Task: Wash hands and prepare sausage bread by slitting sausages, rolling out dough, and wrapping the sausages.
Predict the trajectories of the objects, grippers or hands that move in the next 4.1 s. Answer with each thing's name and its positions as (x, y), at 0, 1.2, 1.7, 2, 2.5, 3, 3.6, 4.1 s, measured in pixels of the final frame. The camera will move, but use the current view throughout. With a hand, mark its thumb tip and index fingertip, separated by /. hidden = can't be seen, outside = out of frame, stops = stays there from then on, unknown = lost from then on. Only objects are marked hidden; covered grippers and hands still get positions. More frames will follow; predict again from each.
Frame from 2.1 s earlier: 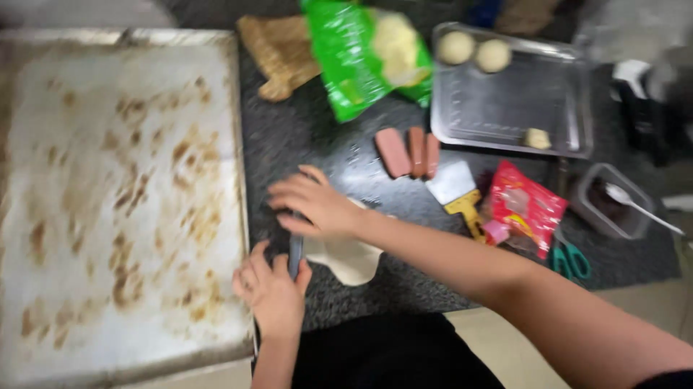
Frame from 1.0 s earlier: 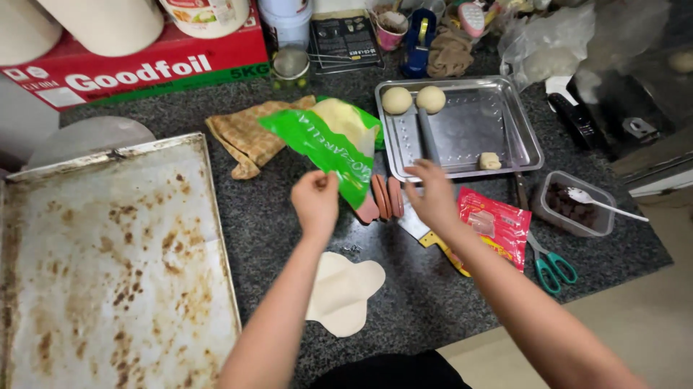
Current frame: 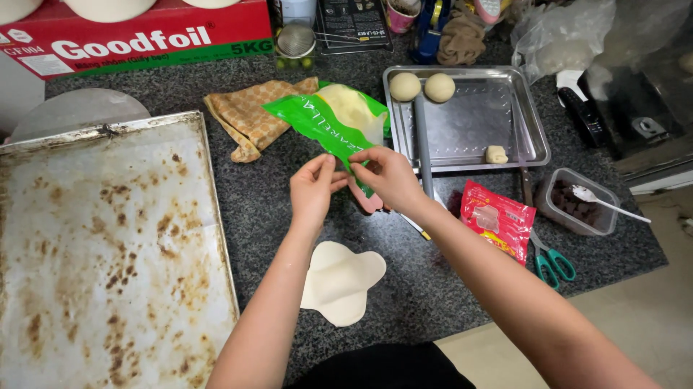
left hand: (330, 159)/(337, 154) (317, 151)/(323, 146) (316, 151)/(323, 147) (316, 151)/(322, 149) (325, 157)/(327, 159) (331, 156)/(332, 169) (331, 159)/(332, 159) (303, 174)/(300, 185)
right hand: (353, 168)/(352, 160) (344, 168)/(344, 159) (326, 158)/(327, 146) (327, 160)/(327, 148) (332, 161)/(331, 155) (337, 164)/(341, 163) (342, 168)/(348, 170) (386, 95)/(391, 98)

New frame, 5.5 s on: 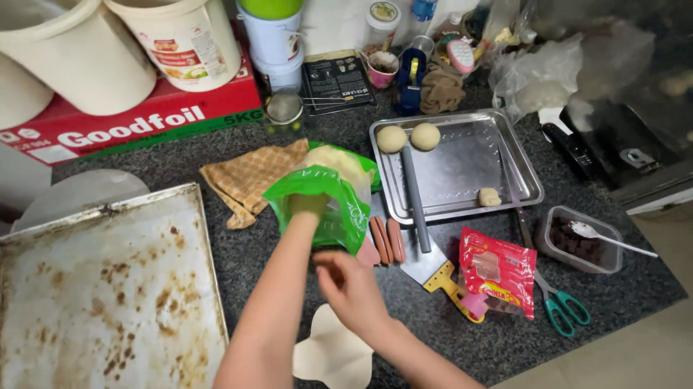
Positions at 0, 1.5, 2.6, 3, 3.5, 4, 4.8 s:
clump of shredded cheese: hidden (308, 202) (317, 201) (323, 207) (323, 207) (316, 205) (324, 211)
left hand: (328, 182)/(321, 177) (310, 206)/(315, 206) (308, 209)/(299, 208) (316, 206)/(325, 210) (321, 209)/(321, 203) (318, 210)/(321, 209) (316, 212)/(321, 211)
right hand: (322, 271)/(319, 259) (317, 208)/(318, 211) (323, 203)/(326, 200) (325, 204)/(327, 209) (329, 198)/(331, 211) (325, 204)/(321, 202) (341, 203)/(340, 205)

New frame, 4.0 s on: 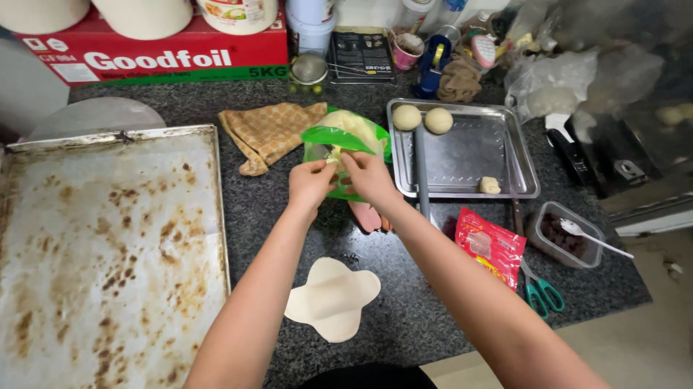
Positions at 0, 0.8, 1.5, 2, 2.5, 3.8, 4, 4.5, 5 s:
slit sausage: (365, 216) (365, 216) (365, 216) (365, 216) (365, 216) (365, 216) (358, 208) (341, 263) (328, 291)
clump of shredded cheese: (335, 158) (340, 167) (338, 205) (335, 295) (335, 291) (334, 294) (334, 294) (334, 294) hidden
left hand: (335, 163)/(337, 164) (332, 166)/(336, 167) (333, 210)/(340, 208) (332, 296)/(334, 294) (331, 294)/(330, 291) (333, 298)/(331, 293) (323, 300)/(323, 291) (306, 302)/(297, 286) (319, 291)/(310, 290)
right hand: (344, 157)/(338, 157) (356, 162)/(355, 164) (341, 213)/(335, 203) (337, 297)/(335, 296) (338, 292)/(341, 284) (351, 246)/(353, 236) (357, 227)/(372, 208) (354, 274)/(355, 266) (342, 287)/(344, 279)

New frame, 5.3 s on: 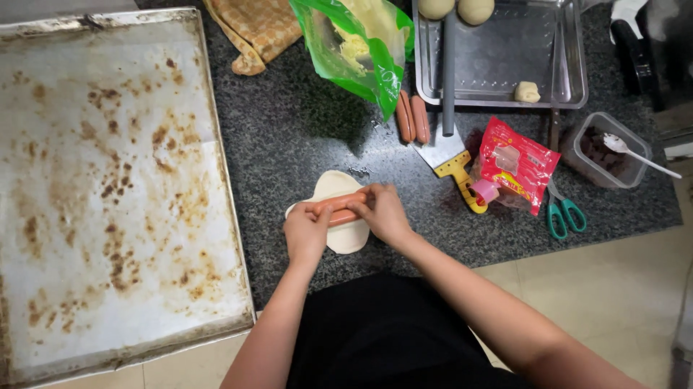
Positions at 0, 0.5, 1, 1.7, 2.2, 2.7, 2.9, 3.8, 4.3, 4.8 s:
flattened dough piece: (340, 212) (340, 212) (340, 212) (341, 213) (339, 212) (337, 211) (336, 211) (340, 235) stops
slit sausage: (339, 209) (342, 206) (345, 233) stops
left hand: (328, 206)/(317, 208) (340, 216)/(335, 205) (324, 191)/(320, 184) (329, 184)/(319, 167) unknown
right hand: (350, 203)/(361, 192) (344, 214)/(345, 203) (345, 188)/(347, 181) (341, 179)/(344, 166) (334, 165)/(333, 157) (338, 165)/(338, 160) (354, 166)/(348, 158) (375, 241)/(378, 237) (369, 250)/(366, 243) (365, 239)/(364, 231)

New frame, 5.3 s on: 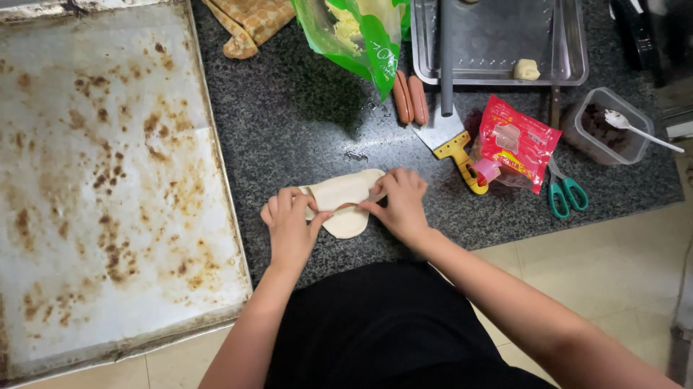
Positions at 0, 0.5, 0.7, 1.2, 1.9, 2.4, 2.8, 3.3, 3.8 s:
left hand: (329, 218)/(312, 211) (330, 228)/(322, 215) (327, 229)/(325, 214) (318, 234)/(325, 215) (328, 246)/(331, 228) (330, 228)/(322, 216) (330, 212)/(308, 197) (327, 219)/(296, 189) (327, 214)/(319, 213)
right hand: (362, 209)/(378, 192) (364, 215)/(372, 204) (369, 215)/(367, 203) (387, 215)/(386, 208) (392, 223)/(392, 214) (362, 237)/(358, 224) (362, 236)/(360, 224) (363, 234)/(360, 223) (364, 235)/(364, 228)

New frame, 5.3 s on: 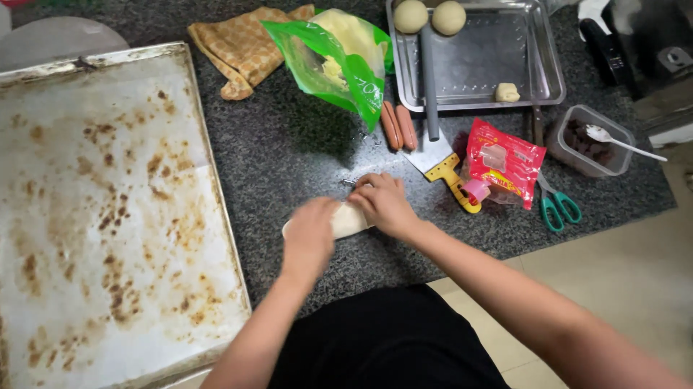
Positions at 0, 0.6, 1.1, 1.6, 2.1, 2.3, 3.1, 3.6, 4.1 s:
left hand: (331, 224)/(333, 202) (363, 238)/(348, 198) (341, 241)/(329, 205) (340, 242)/(324, 203) (367, 235)/(360, 199) (370, 240)/(361, 200) (309, 257)/(301, 251) (318, 256)/(323, 251) (317, 258)/(318, 247)
right hand: (353, 203)/(355, 201) (401, 220)/(398, 212) (359, 241)/(356, 200) (354, 242)/(353, 195) (384, 216)/(383, 199) (383, 211)/(385, 197) (342, 241)/(339, 206) (337, 207)/(324, 208) (300, 216)/(311, 226)

